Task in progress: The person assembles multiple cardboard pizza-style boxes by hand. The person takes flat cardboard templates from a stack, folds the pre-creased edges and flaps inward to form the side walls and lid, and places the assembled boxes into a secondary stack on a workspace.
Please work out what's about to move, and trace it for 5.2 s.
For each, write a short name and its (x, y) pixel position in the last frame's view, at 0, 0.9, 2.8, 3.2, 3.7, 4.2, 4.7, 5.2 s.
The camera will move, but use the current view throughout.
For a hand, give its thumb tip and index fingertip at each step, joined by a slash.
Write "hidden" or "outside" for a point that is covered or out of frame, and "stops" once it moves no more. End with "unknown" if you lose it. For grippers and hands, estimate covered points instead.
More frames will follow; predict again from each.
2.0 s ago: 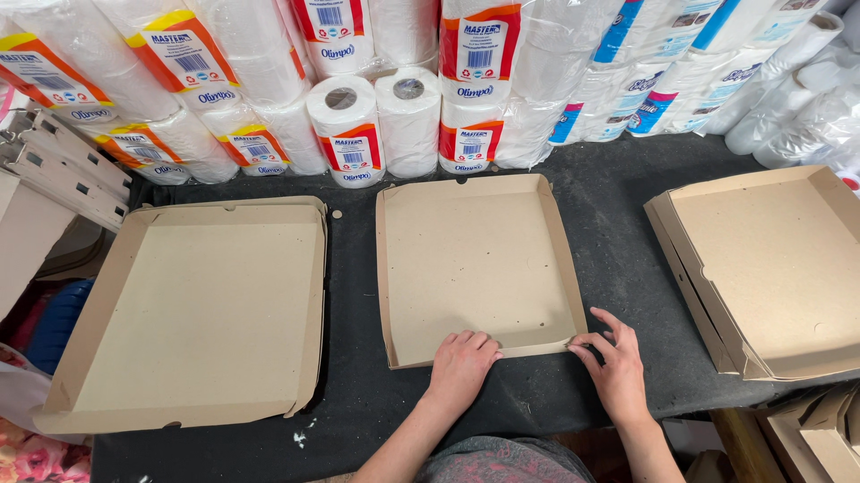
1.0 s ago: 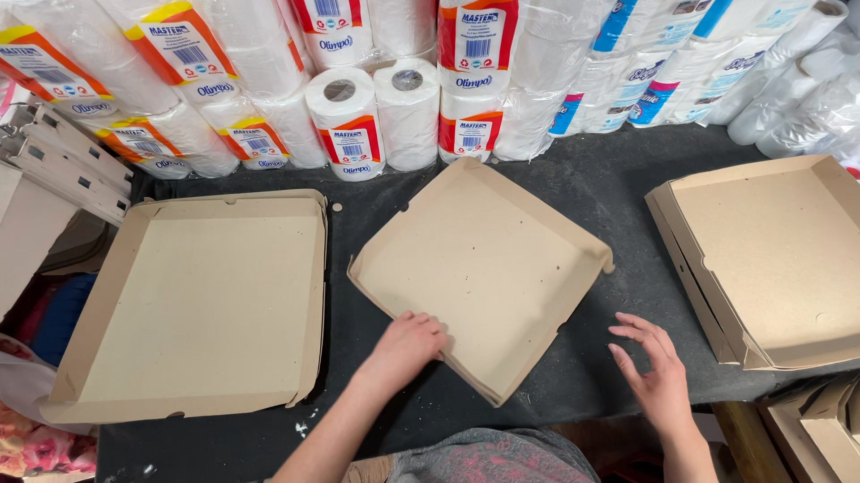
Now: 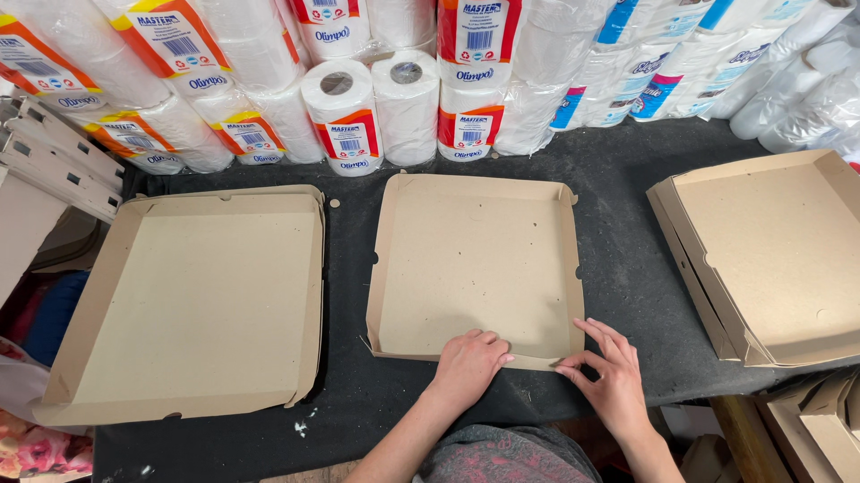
brown cardboard box tray: (476, 270) (476, 274) (197, 310) stops
brown cardboard box tray: (779, 252) (779, 252) (776, 251) (778, 250) (783, 245) (783, 250) (803, 240) (825, 200)
left hand: (512, 356)/(497, 359) (489, 376)/(501, 367) (148, 422)/(71, 442) (160, 414)/(92, 432) (181, 408)/(122, 404) (182, 399)/(129, 396) (197, 388)/(149, 386) (313, 347)/(288, 326)
right hand: (558, 368)/(565, 369) (574, 337)/(583, 314) (712, 280)/(719, 282) (710, 279)/(725, 293) (727, 284)/(729, 287) (728, 295)/(728, 297) (755, 286)/(756, 289) (838, 274)/(842, 274)

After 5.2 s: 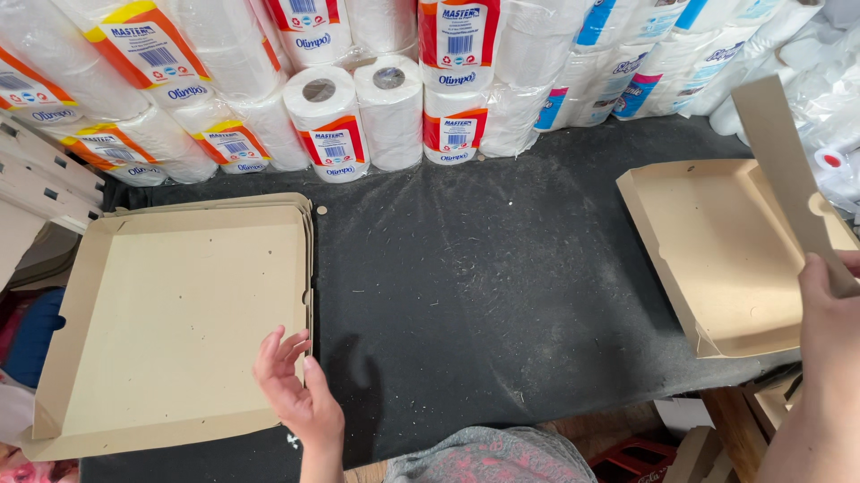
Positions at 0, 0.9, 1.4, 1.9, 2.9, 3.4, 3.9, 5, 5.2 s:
brown cardboard box tray: (804, 195) (472, 298) (460, 267) (456, 252) (458, 252) (443, 263) (442, 265) (450, 268) (441, 260)
left hand: (303, 359)/(276, 338) (353, 345)/(377, 334) (490, 355)/(480, 353) (500, 325)/(496, 332) (375, 309)/(377, 304) (488, 346)/(478, 346) (497, 344)/(487, 342) (438, 361)/(435, 350) (470, 345)/(459, 343)
right hand: (818, 267)/(822, 266) (526, 387)/(530, 389) (569, 314)/(571, 302) (550, 329)/(552, 323) (596, 329)/(588, 311) (553, 353)/(555, 350) (536, 345)/(539, 343) (573, 346)/(571, 335) (550, 360)/(549, 352)

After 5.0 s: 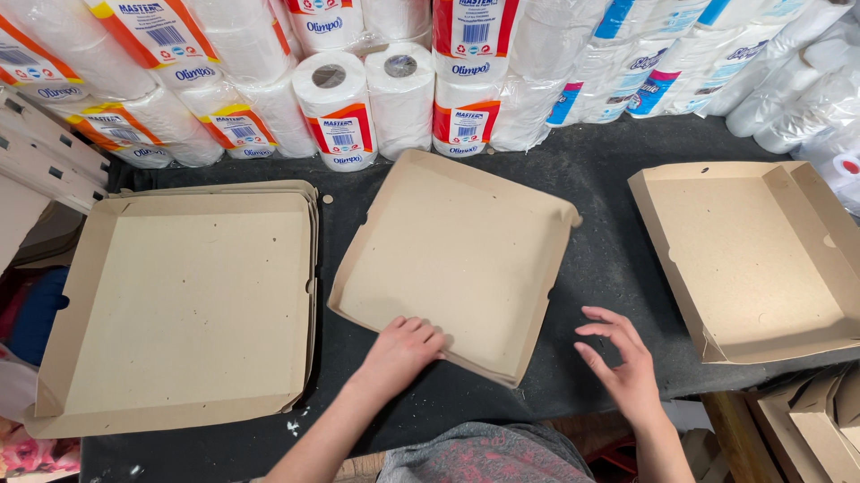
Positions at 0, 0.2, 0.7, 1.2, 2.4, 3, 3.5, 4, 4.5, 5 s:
brown cardboard box tray: (457, 263) (448, 254) (443, 253) (452, 257) (464, 262) (462, 264) (465, 267) (446, 264) (343, 270) (154, 333)
left hand: (442, 356)/(439, 344) (474, 340)/(463, 339) (483, 331)/(477, 333) (466, 333)/(467, 326) (504, 356)/(491, 359) (511, 361)/(502, 361) (495, 362)/(505, 368) (418, 391)/(361, 356) (310, 384)/(295, 388) (148, 442)/(99, 435)
right hand: (579, 346)/(578, 335) (556, 360)/(555, 351) (547, 330)/(546, 326) (575, 334)/(574, 332) (546, 364)/(554, 362) (545, 369)/(551, 371) (575, 335)/(588, 309) (550, 339)/(542, 308) (476, 341)/(467, 298) (610, 301)/(606, 278)

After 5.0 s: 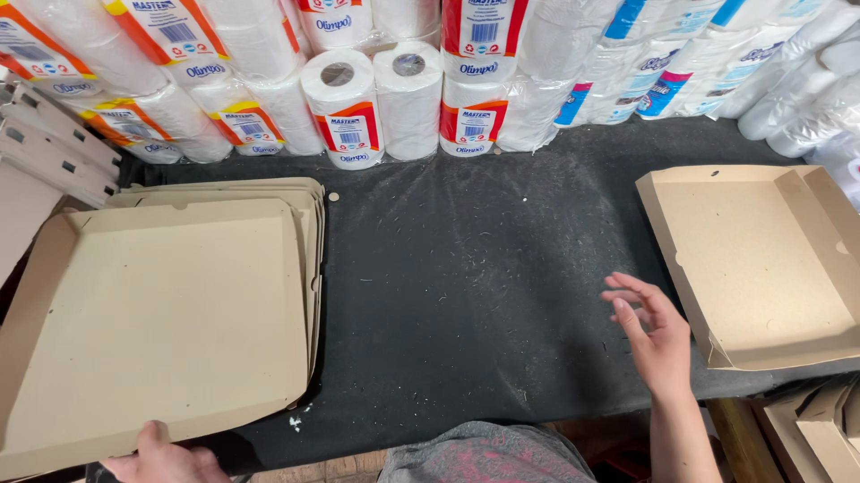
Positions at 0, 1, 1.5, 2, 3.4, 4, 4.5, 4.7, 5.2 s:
brown cardboard box tray: (757, 263) (698, 205) (516, 288) (477, 287) (477, 252) (480, 254) (475, 270) (476, 267) (477, 262)
left hand: (157, 431)/(109, 423) (226, 386)/(144, 404) (395, 303)/(371, 268) (464, 386)/(454, 370) (515, 333)/(525, 329) (379, 258)/(399, 248) (431, 344)/(444, 336) (479, 352)/(477, 350) (505, 339)/(500, 343)
right hand: (617, 303)/(614, 280) (687, 304)/(682, 294) (594, 389)/(575, 379) (587, 304)/(584, 287) (576, 334)/(575, 332) (607, 353)/(620, 313) (604, 344)/(631, 304) (583, 349)/(592, 319) (572, 342)/(570, 339)

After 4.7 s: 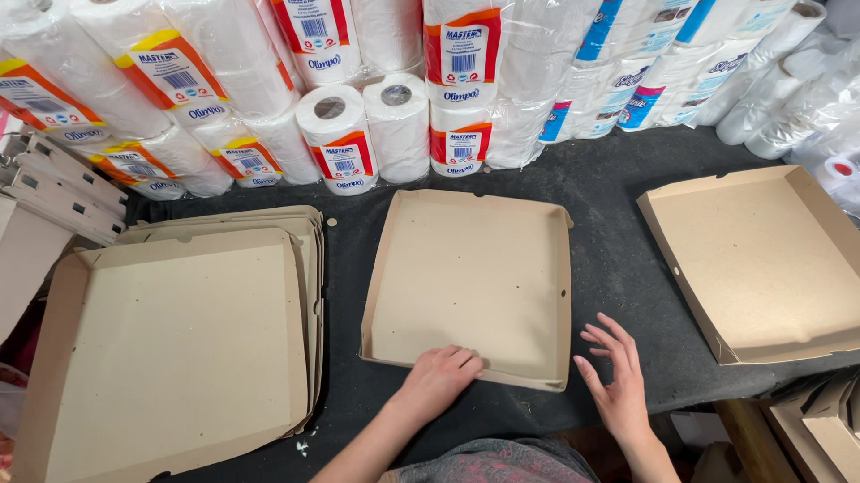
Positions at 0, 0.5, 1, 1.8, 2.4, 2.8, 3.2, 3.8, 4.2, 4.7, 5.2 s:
left hand: (479, 370)/(477, 369) (504, 356)/(500, 360) (506, 359)/(499, 364) (364, 316)/(392, 300) (506, 370)/(496, 368) (518, 365)/(510, 365) (504, 358)/(498, 357) (432, 374)/(438, 359) (523, 367)/(508, 368) (526, 366)/(510, 368) (506, 394)/(514, 395)
right hand: (581, 360)/(587, 330) (571, 354)/(569, 351) (568, 356)/(569, 356) (608, 364)/(595, 353) (566, 385)/(568, 376) (560, 365)/(560, 364) (590, 372)/(590, 369) (608, 355)/(601, 339) (579, 375)/(580, 371) (581, 368)/(578, 367) (585, 341)/(589, 331)

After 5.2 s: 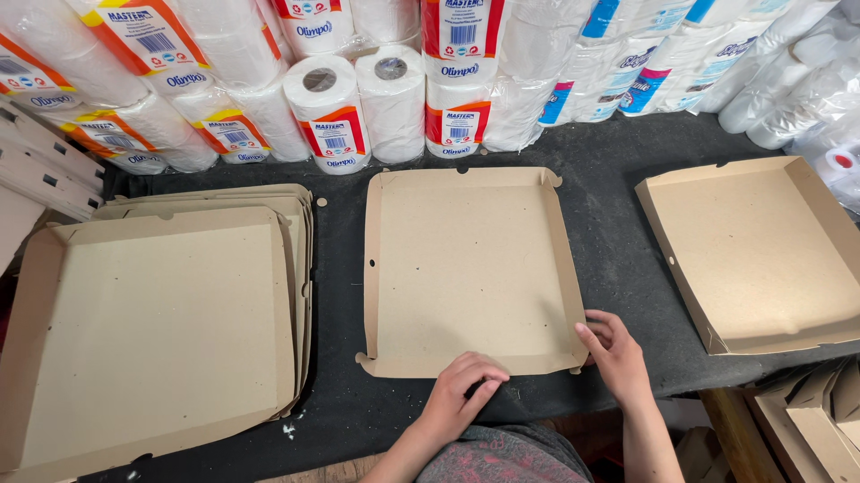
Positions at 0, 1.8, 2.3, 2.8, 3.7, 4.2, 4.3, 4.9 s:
brown cardboard box tray: (470, 271) (158, 341) stops
brown cardboard box tray: (757, 252) (764, 254) (686, 233) (487, 290) (464, 252) (467, 250) (469, 251) (465, 271)
right hand: (578, 328)/(582, 318) (746, 360)/(763, 367) (742, 360)/(768, 323) (634, 288)/(607, 275) (561, 336)/(568, 327) (573, 331)/(574, 330) (583, 333)/(583, 333) (618, 340)/(621, 309)

